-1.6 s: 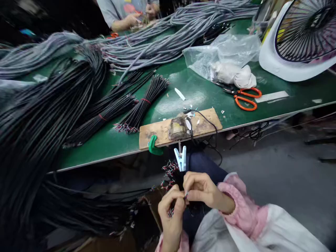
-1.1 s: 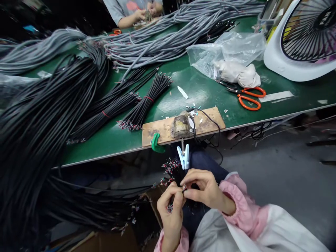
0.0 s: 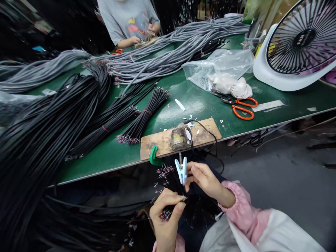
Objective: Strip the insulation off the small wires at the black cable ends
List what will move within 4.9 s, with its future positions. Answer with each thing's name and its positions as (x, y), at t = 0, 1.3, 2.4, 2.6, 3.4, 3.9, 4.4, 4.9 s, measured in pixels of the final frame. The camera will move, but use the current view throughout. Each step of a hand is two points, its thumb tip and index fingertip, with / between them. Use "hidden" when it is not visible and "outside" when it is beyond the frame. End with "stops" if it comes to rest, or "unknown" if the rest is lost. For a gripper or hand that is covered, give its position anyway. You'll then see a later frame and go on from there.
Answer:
bunch of short black cables: (168, 212) (172, 211) (185, 221) (180, 222) (177, 219) (175, 215) (173, 208) (201, 231)
left hand: (183, 199)/(183, 202) (189, 197)/(190, 204) (192, 211)/(197, 209) (190, 206)/(194, 207) (188, 204)/(190, 205) (186, 201)/(188, 198) (183, 198)/(188, 201) (204, 221)/(215, 218)
right hand: (190, 167)/(180, 178) (189, 192)/(183, 187) (189, 192)/(185, 190) (195, 198)/(192, 202) (192, 199)/(190, 204) (184, 198)/(184, 202) (185, 195)/(186, 196) (177, 206)/(176, 203)

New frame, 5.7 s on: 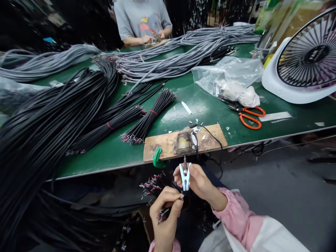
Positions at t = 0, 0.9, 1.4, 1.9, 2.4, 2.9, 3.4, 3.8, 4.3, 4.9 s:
bunch of short black cables: (165, 212) (168, 208) (174, 217) (175, 235) (172, 231) (171, 219) (165, 212) (167, 206) (168, 210) (171, 212)
left hand: (180, 197)/(181, 203) (187, 195)/(187, 201) (183, 202)/(187, 202) (184, 219)/(189, 223) (186, 212)/(191, 218) (186, 204)/(188, 213) (183, 201)/(180, 207) (184, 193)/(183, 201) (185, 198)/(184, 208) (183, 200)/(183, 212)
right hand: (190, 165)/(176, 178) (193, 170)/(183, 188) (189, 197)/(190, 198) (181, 200)/(176, 195) (185, 210)/(184, 212) (185, 203)/(186, 209) (191, 166)/(180, 176) (185, 162)/(179, 178) (185, 169)/(177, 180) (180, 206)/(181, 201)

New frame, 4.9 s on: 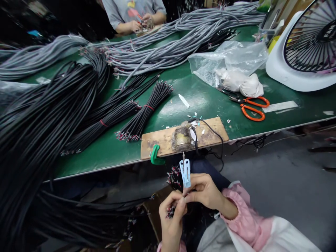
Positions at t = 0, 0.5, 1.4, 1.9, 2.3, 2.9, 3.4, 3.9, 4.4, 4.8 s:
bunch of short black cables: (172, 209) (173, 213) (171, 219) (162, 214) (166, 206) (168, 204) (177, 207) (182, 218) (177, 215) (178, 214)
left hand: (184, 196)/(185, 207) (181, 199)/(184, 211) (185, 203)/(186, 216) (179, 199)/(176, 207) (184, 191)/(183, 202) (186, 190)/(184, 200) (188, 197)/(190, 198) (190, 211)/(193, 211) (186, 204)/(187, 205) (188, 203)/(190, 210)
right hand: (181, 202)/(182, 197) (186, 193)/(187, 200) (189, 203)/(188, 206) (190, 154)/(178, 174) (183, 162)/(184, 172) (193, 163)/(183, 180) (190, 190)/(193, 192) (186, 195)/(181, 192) (188, 190)/(186, 194) (184, 201)/(185, 203)

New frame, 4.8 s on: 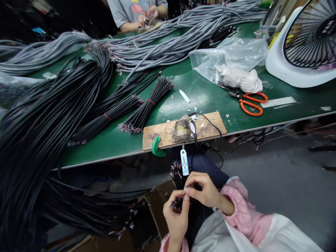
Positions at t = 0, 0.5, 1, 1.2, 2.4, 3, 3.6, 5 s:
bunch of short black cables: (177, 202) (179, 205) (175, 202) (173, 202) (166, 206) (169, 193) (171, 189) (174, 201)
left hand: (187, 193)/(188, 199) (189, 192)/(190, 205) (185, 190)/(186, 192) (182, 190)/(185, 195) (182, 190)/(185, 193) (185, 179)/(188, 182) (188, 178)/(189, 184) (179, 196)/(181, 191)
right hand: (183, 190)/(184, 192) (184, 185)/(193, 194) (184, 183)/(183, 189) (186, 186)/(185, 192) (187, 163)/(179, 176) (181, 154)/(179, 166) (180, 154)/(183, 166) (192, 176)/(192, 175)

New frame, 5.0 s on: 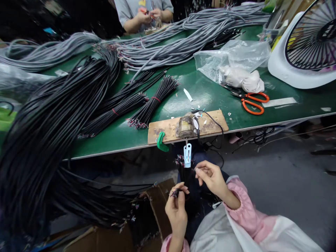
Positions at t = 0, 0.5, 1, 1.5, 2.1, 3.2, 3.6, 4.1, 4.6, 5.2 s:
bunch of short black cables: (176, 194) (179, 203) (177, 202) (175, 200) (178, 198) (176, 200) (168, 187) (172, 191) (171, 195) (167, 192)
left hand: (181, 189)/(183, 185) (188, 193)/(190, 196) (187, 188)/(190, 194) (184, 189)/(188, 200) (186, 188)/(188, 191) (190, 192)/(192, 200) (184, 177)/(185, 182) (186, 183)/(186, 189) (182, 183)/(186, 193) (182, 182)/(183, 189)
right hand: (194, 170)/(194, 170) (186, 181)/(182, 185) (184, 186)/(184, 188) (185, 191)/(182, 189) (185, 186)/(187, 188) (175, 185)/(175, 184) (192, 152)/(188, 165) (190, 178)/(183, 179) (192, 175)/(186, 178) (195, 160)/(185, 167)

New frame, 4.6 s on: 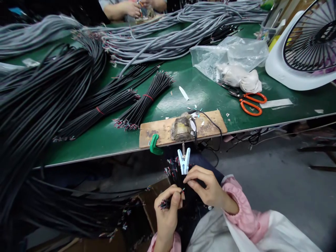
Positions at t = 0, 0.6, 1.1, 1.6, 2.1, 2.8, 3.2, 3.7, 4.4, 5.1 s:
bunch of short black cables: (166, 203) (162, 202) (164, 189) (165, 186) (165, 188) (172, 210) (181, 220) (171, 223) (169, 219) (169, 217)
left hand: (178, 190)/(182, 199) (178, 189)/(179, 196) (182, 178)/(182, 184) (183, 176)/(184, 182) (184, 177)/(183, 184) (179, 195)/(184, 194) (186, 211)/(190, 212) (183, 204)/(187, 208) (182, 201)/(184, 208) (182, 201)/(184, 208)
right hand: (188, 181)/(182, 184) (192, 165)/(181, 172) (182, 151)/(181, 164) (181, 153)/(182, 163) (188, 177)/(182, 170) (187, 185)/(188, 189) (184, 186)/(180, 172) (186, 202)/(183, 202) (187, 197)/(184, 201) (186, 195)/(184, 199)

